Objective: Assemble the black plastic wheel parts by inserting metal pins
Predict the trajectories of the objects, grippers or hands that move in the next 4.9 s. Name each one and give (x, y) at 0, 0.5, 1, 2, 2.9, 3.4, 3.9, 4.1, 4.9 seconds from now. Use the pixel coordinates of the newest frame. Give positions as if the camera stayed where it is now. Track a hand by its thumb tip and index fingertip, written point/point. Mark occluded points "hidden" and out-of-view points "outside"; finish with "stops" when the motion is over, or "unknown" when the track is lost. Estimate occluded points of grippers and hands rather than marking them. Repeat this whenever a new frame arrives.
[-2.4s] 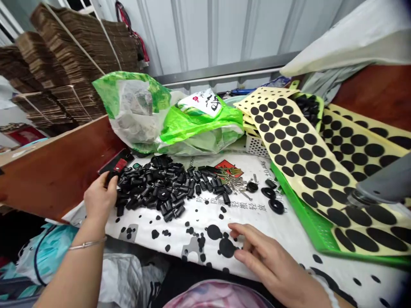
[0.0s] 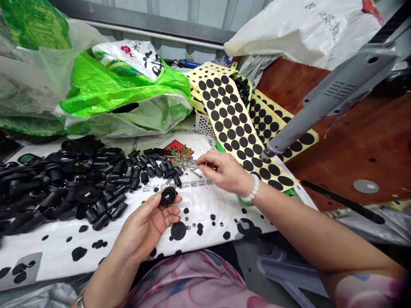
black plastic wheel disc: (168, 196) (170, 204) (174, 211) (179, 212) (182, 221) (186, 229) (179, 222) (179, 222) (181, 224)
flat metal pin: (198, 173) (177, 202) (183, 208) (187, 214) hidden hidden hidden hidden hidden
left hand: (163, 194)/(174, 190) (166, 198)/(176, 190) (167, 207)/(179, 194) (184, 224)/(177, 193) (183, 229)/(185, 206) (184, 235)/(191, 216) (175, 224)/(181, 204) (175, 224)/(180, 206) (174, 222)/(184, 219)
right hand: (201, 165)/(197, 167) (185, 200)/(178, 203) (188, 209)/(178, 206) (197, 212)/(188, 209) (189, 225)/(186, 222) (188, 235)/(188, 230) (180, 255)/(174, 214) (180, 240)/(176, 218) (175, 248)/(176, 211)

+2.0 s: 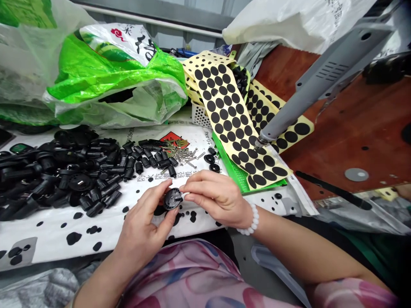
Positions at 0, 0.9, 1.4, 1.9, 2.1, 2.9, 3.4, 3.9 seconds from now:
black plastic wheel disc: (172, 199) (173, 207) (177, 214) (170, 207) (172, 208) (173, 209) (171, 208) (175, 211)
left hand: (176, 211)/(170, 181) (175, 215)/(177, 193) (176, 220)/(183, 203) (167, 210)/(174, 192) (168, 210)/(174, 194) (167, 208)/(177, 206) (168, 208)/(178, 205) (173, 211)/(179, 222)
right hand: (187, 197)/(179, 194) (179, 210)/(178, 207) (178, 218)/(179, 215) (170, 237)/(165, 199) (171, 224)/(167, 204) (164, 229)/(168, 197) (170, 217)/(170, 199) (180, 209)/(171, 211)

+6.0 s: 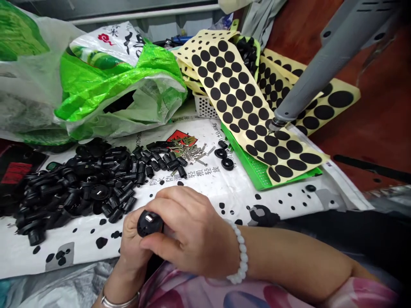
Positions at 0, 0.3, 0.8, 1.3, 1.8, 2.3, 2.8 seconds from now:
black plastic wheel disc: (150, 224) (159, 221) (181, 183) (190, 181) (135, 231) (135, 246) (184, 180)
flat metal pin: (149, 219) (157, 208) (170, 192) (182, 178) (126, 225) hidden hidden
black plastic sleeve: hidden hidden hidden hidden (134, 223) (137, 204) hidden
left hand: (158, 218)/(163, 228) (164, 216)/(175, 218) (112, 153)/(115, 151) (128, 165)/(124, 164) (133, 228)/(135, 213) (137, 212)/(138, 204) (143, 148)/(137, 150)
right hand: (138, 236)/(148, 217) (165, 219)/(159, 225) (189, 182)/(186, 178) (200, 185)/(195, 173) (150, 228)/(138, 227) (150, 245)/(135, 248) (194, 180)/(187, 176)

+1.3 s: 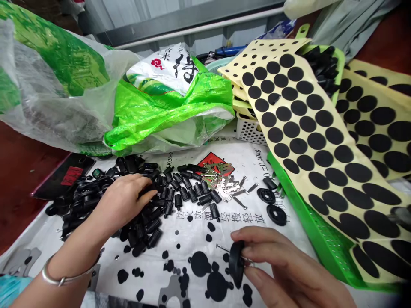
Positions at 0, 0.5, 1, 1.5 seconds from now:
black plastic wheel disc: (236, 262) outside outside (233, 270)
flat metal pin: (224, 250) outside hidden hidden
black plastic sleeve: hidden (157, 286) (162, 248) hidden
left hand: (157, 191)/(153, 187) (156, 296)/(160, 272) (160, 261)/(162, 245) (173, 170)/(167, 170)
right hand: (251, 272)/(249, 258) outside outside (246, 271)/(240, 270)

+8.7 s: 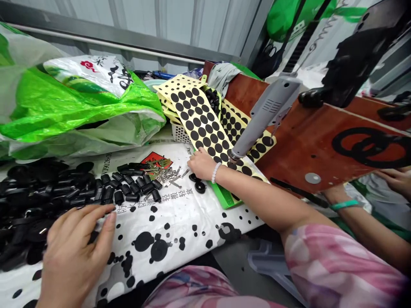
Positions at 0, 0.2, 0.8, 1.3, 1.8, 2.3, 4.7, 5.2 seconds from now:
flat metal pin: hidden hidden hidden hidden (163, 227) (221, 199) hidden hidden
right hand: (193, 166)/(193, 169) (184, 168)/(181, 168) (167, 172)/(164, 173) (170, 194)/(168, 198) (172, 232)/(165, 232) (233, 207)/(229, 201) unknown

